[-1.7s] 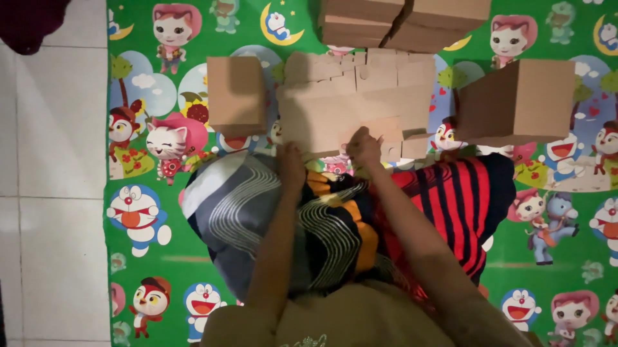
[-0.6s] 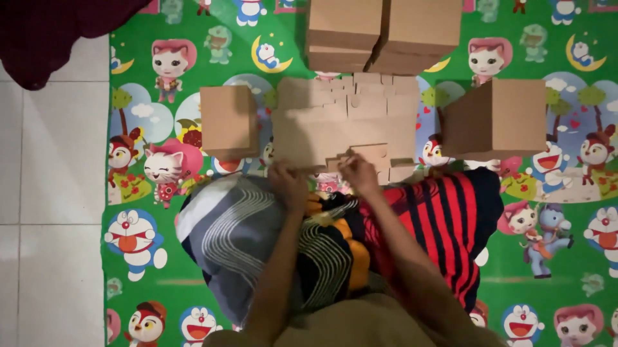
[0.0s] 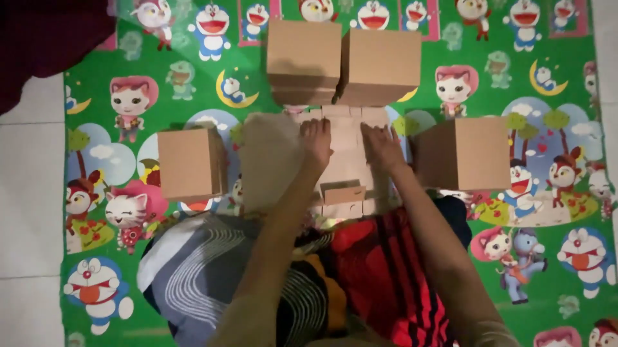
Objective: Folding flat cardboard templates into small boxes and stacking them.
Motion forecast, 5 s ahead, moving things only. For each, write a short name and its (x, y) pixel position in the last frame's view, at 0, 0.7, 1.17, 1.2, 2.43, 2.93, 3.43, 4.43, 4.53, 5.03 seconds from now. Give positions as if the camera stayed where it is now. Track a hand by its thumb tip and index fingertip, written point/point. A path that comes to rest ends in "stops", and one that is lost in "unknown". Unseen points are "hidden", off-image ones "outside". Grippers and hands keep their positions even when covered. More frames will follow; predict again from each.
brown cardboard box template: (323, 162) (323, 167) (325, 169) (324, 169) (319, 175) (332, 175) (326, 184) (322, 172) stops
left hand: (331, 151)/(326, 119) (341, 175)/(333, 162) (338, 164)/(344, 135) (337, 163)/(344, 133) (346, 169)/(358, 158) (289, 172)/(277, 141) (274, 188)/(272, 184) (305, 190)/(287, 161) stops
right hand: (369, 165)/(364, 125) (368, 164)/(370, 146) (375, 153)/(377, 144) (376, 151)/(379, 145) (347, 180)/(361, 175) (331, 166)/(323, 142) (324, 188)/(311, 168) (303, 196)/(293, 159) (303, 194)/(297, 157) (305, 198)/(299, 156)

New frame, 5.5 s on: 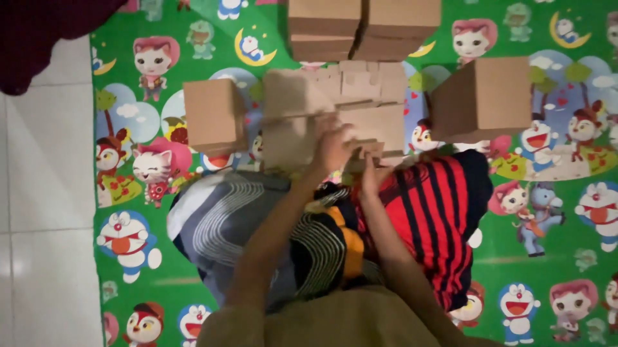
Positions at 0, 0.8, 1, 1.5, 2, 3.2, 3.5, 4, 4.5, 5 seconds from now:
brown cardboard box template: (333, 130) (345, 119) (336, 122) (324, 143) (313, 148) (314, 152) (310, 154) (307, 178) (324, 166) (340, 147)
left hand: (358, 143)/(354, 126) (393, 126)/(395, 118) (360, 124)/(356, 103) (337, 144)/(336, 133) (350, 167)/(342, 159) (346, 178)/(339, 163) (336, 175)/(337, 164) (334, 181)/(338, 168) (347, 191)/(349, 168) (308, 198)/(310, 185)
right hand: (366, 153)/(380, 154) (376, 154)/(385, 146) (378, 150)/(378, 145) (376, 157)/(378, 155) (359, 163)/(360, 161) (348, 176)/(356, 174) (343, 177)/(354, 169) (348, 182)/(355, 156) (377, 145)/(367, 132) (305, 139)/(306, 136)

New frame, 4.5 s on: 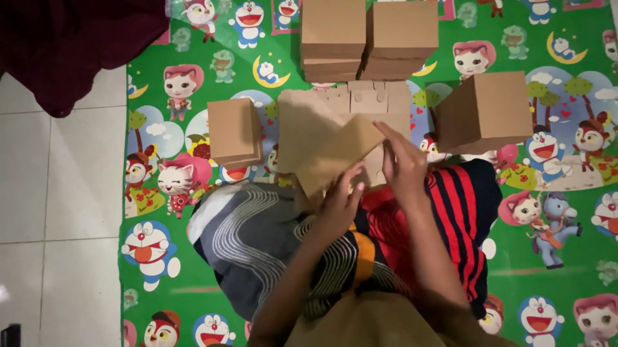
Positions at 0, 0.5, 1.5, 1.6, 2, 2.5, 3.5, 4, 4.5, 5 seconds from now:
brown cardboard box template: (338, 162) (352, 144) (340, 131) (341, 132) (348, 131) (346, 133) stops
left hand: (360, 187)/(362, 166) (323, 196)/(326, 184) (289, 164)/(293, 151) (288, 158)/(293, 153) (321, 188)/(321, 184) (322, 188)/(322, 184) (322, 190)/(323, 185) (318, 190)/(320, 185) (323, 193)/(326, 176) (330, 192)/(329, 178)
right hand: (386, 139)/(376, 126) (320, 137)/(321, 135) (325, 205)/(322, 194) (326, 197)/(321, 188) (330, 189)/(334, 186) (326, 193)/(330, 191) (324, 193)/(328, 190) (325, 194)/(330, 191) (324, 190)/(329, 189) (332, 183)/(336, 187)

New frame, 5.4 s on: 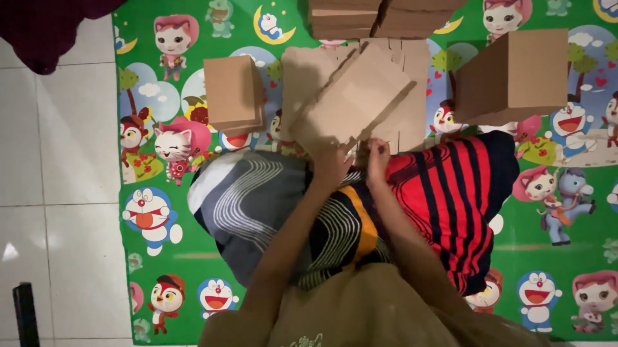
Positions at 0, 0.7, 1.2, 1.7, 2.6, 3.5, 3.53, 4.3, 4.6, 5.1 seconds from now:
brown cardboard box template: (351, 100) (358, 97) (337, 116) (336, 116) (350, 118) (340, 118) (340, 118) (336, 116) stops
left hand: (352, 150)/(349, 143) (364, 116)/(361, 118) (355, 144)/(355, 140) (356, 144)/(353, 137) (351, 150)/(358, 137) (352, 141)/(353, 136) (351, 141)/(353, 136) (345, 146)/(347, 138) (343, 146)/(343, 142) (352, 145)/(348, 139)

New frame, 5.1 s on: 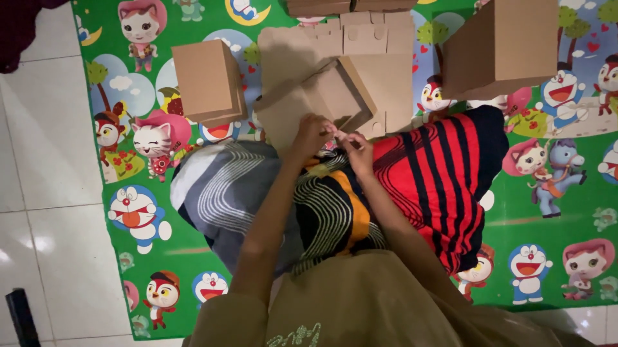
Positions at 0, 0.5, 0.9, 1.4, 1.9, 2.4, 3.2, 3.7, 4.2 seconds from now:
brown cardboard box template: (317, 106) (314, 106) (317, 106) (314, 83) (323, 99) (340, 96) (334, 124) (329, 123) (328, 124)
left hand: (338, 138)/(334, 131) (338, 135)/(337, 131) (342, 136)/(346, 126) (326, 120)/(331, 121) (311, 132)/(308, 136) (331, 117)/(339, 104) (354, 113)/(355, 105) (351, 120)/(341, 112) (348, 123)/(338, 116)
right hand: (340, 140)/(345, 138) (341, 140)/(343, 135) (343, 138)/(345, 134) (351, 131)/(351, 125) (375, 94)/(379, 90) (388, 88)/(392, 72) (367, 105)/(373, 97) (353, 114)/(364, 96) (348, 120)/(357, 108)

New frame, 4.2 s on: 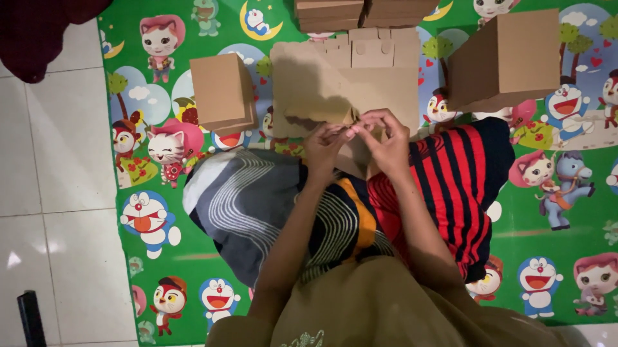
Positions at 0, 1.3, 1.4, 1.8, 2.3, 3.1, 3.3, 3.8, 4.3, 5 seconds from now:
brown cardboard box template: (333, 133) (352, 102) (343, 93) (334, 98) (336, 99) (330, 105) (328, 108) (333, 109) (331, 108) (326, 102)
left hand: (352, 133)/(343, 126) (329, 134)/(319, 134) (330, 137)/(315, 133) (334, 140)/(334, 147) (338, 155)/(333, 143) (334, 161)/(329, 158) (332, 162)/(329, 160) (333, 161)/(329, 163) (340, 170)/(336, 165) (337, 158)/(334, 153)
right hand: (352, 129)/(361, 117) (318, 99)/(319, 92) (325, 114)/(328, 106) (339, 152)/(345, 152) (347, 153)/(350, 150) (337, 161)/(341, 157) (337, 162)/(341, 158) (336, 165)/(338, 161) (338, 161)/(345, 158) (339, 151)/(347, 150)

